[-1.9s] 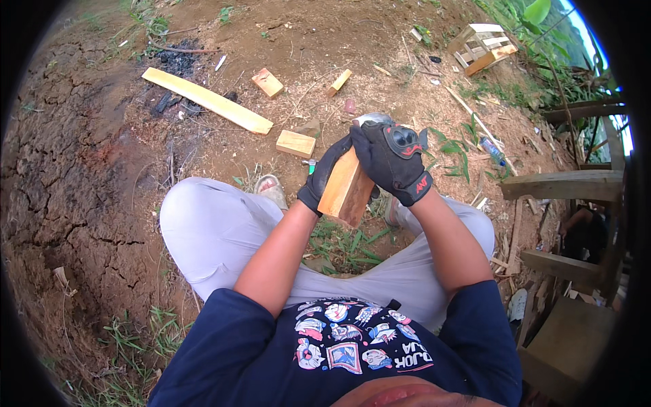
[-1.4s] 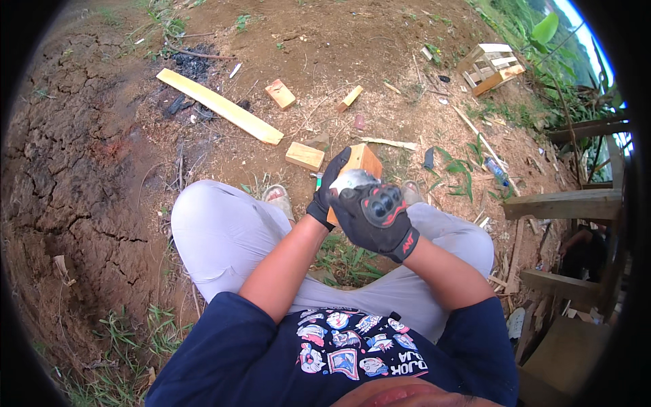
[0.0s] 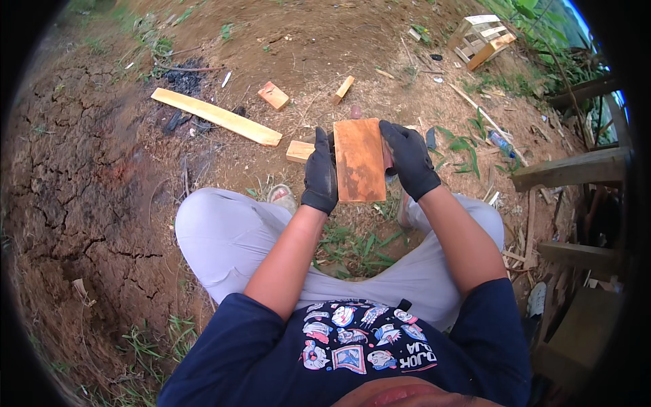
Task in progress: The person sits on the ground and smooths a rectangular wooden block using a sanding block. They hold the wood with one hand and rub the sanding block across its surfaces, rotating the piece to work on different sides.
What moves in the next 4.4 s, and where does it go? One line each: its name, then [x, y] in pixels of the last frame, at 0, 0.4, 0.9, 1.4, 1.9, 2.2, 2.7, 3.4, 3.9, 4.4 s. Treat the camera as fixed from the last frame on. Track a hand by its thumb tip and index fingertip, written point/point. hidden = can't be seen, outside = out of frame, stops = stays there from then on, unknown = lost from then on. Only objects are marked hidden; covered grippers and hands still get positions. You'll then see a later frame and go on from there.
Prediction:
orange-brown rectangular wooden block: [359, 161] [353, 161] [274, 176] [271, 177] [284, 195] [278, 191] [262, 198] [259, 198] [259, 197] [265, 200]
folded red-grey sandpaper: [388, 158] [385, 158] [318, 177] [312, 188] [321, 134] [287, 205] [279, 234] [280, 184] [276, 208] [298, 150]
left hand: [327, 130]/[351, 134] [338, 129]/[343, 139] [239, 126]/[247, 140] [282, 120]/[289, 115] [301, 132]/[296, 126] [292, 135]/[295, 127] [278, 144]/[293, 125] stops
right hand: [384, 123]/[375, 136] [382, 120]/[369, 129] [314, 134]/[292, 139] [306, 146]/[308, 166] [315, 156]/[306, 144] [284, 230]/[282, 214] [271, 258]/[258, 245] [277, 225]/[263, 211] [272, 230]/[271, 217] [282, 199]/[274, 183]

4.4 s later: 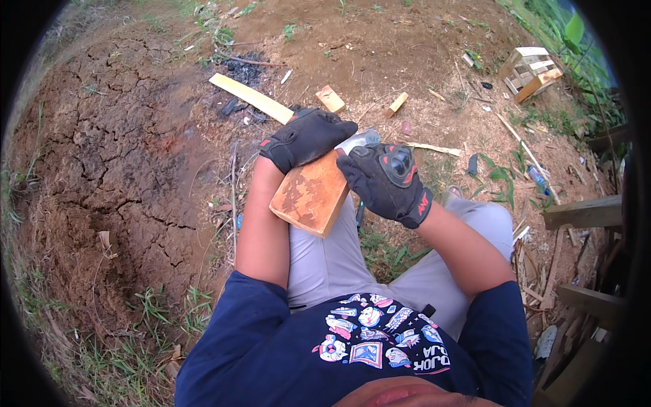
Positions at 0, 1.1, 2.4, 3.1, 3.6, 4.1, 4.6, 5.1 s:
folded red-grey sandpaper: [357, 144] [355, 137] [366, 125] [363, 126] [318, 201] [365, 125] [328, 179] [359, 134]
right hand: [336, 185]/[331, 171] [331, 180]/[330, 168] [342, 152]/[345, 144] [334, 160]/[338, 157] [312, 225]/[310, 208] [342, 153]/[342, 147] [315, 202]/[318, 190] [345, 162]/[336, 143]

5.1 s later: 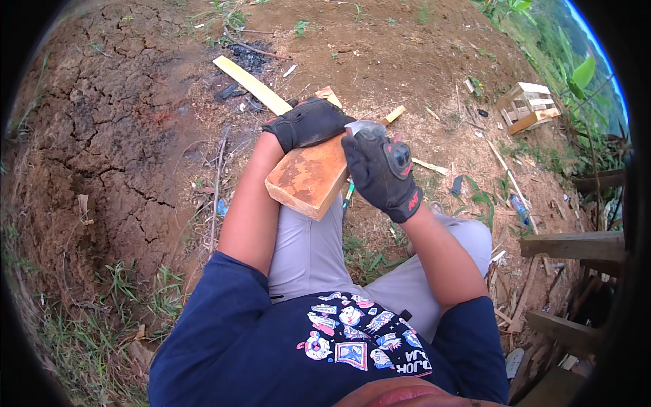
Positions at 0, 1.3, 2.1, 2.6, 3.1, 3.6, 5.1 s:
orange-brown rectangular wooden block: [313, 173] [313, 168] [321, 166] [315, 170] [309, 145] [421, 130] [454, 238]
folded red-grey sandpaper: [365, 132] [336, 168] [321, 210] [356, 150] [433, 128] [395, 150] [488, 244]
left hand: [342, 133]/[351, 127] [341, 135]/[352, 129] [342, 135]/[351, 127] [344, 131]/[349, 128] [345, 95]/[346, 103] [423, 92]/[420, 104] [468, 206]/[452, 222]
right hand: [348, 156]/[342, 137] [326, 197]/[317, 176] [323, 228]/[315, 209] [339, 183]/[332, 166] [446, 112]/[433, 114] [418, 123]/[405, 106] [506, 227]/[503, 230]

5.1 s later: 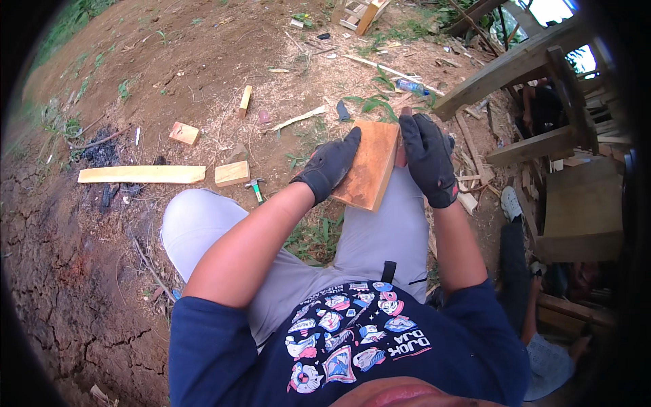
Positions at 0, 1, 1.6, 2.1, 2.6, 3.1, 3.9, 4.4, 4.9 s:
folded red-grey sandpaper: [402, 148] [393, 128] [385, 128] [376, 157] [388, 134] [393, 155] [383, 146] [385, 150] [386, 152]
left hand: [357, 129]/[355, 151] [352, 133]/[349, 153] [350, 133]/[348, 154] [352, 134]/[344, 155] [356, 133]/[346, 150] [361, 147]/[346, 140] [356, 130]/[343, 146] [357, 134]/[343, 145] [360, 132]/[347, 142]
right hand: [406, 122]/[406, 124] [389, 151]/[389, 134] [377, 151]/[376, 137] [361, 178]/[373, 176] [373, 149]/[380, 161] [368, 169]/[376, 178] [372, 164]/[383, 171] [375, 169]/[387, 171] [371, 151]/[386, 168]

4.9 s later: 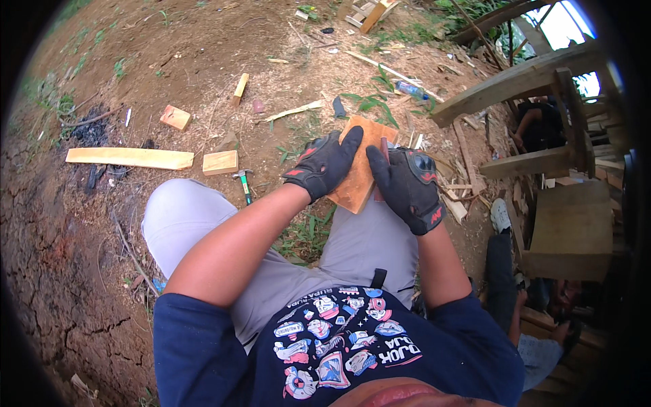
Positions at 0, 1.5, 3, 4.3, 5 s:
folded red-grey sandpaper: [386, 156] hidden [367, 166] [395, 130] [400, 120]
left hand: [359, 131]/[343, 140] [351, 138]/[331, 147] [347, 139]/[327, 146] [359, 140]/[341, 148] [371, 141]/[346, 150]
right hand: [370, 152]/[383, 171] [376, 138]/[376, 122] [359, 170]/[362, 170] [396, 105]/[400, 139] [401, 106]/[399, 103]

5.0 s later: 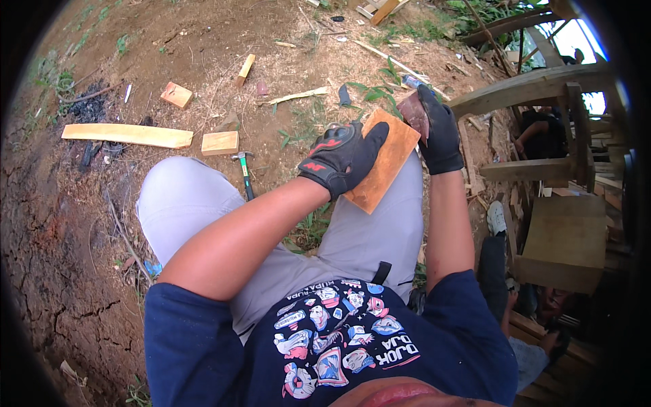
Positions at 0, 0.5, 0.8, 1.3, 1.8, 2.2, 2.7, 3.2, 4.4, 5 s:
orange-brown rectangular wooden block: [381, 161] [376, 161] [378, 162] [374, 161] [373, 161] [372, 154] stops
folded red-grey sandpaper: [413, 113] [420, 109] [417, 126] [410, 136] [435, 125] [394, 182] hidden hidden hidden hidden
left hand: [384, 130]/[355, 138] [378, 131]/[355, 137] [381, 131]/[356, 137] [377, 127]/[356, 137] [377, 128]/[355, 138] [374, 119]/[355, 129] [370, 119]/[345, 125] [364, 119]/[344, 127] [368, 121]/[348, 133] [376, 117]/[361, 122]
right hand: [415, 100]/[413, 96] [423, 81]/[417, 109] [421, 88]/[419, 122] [411, 96]/[412, 115] [449, 86]/[436, 120] [405, 156]/[404, 133] [403, 152]/[405, 123] [397, 97]/[399, 100] [399, 113]/[397, 103] [401, 124]/[403, 122]

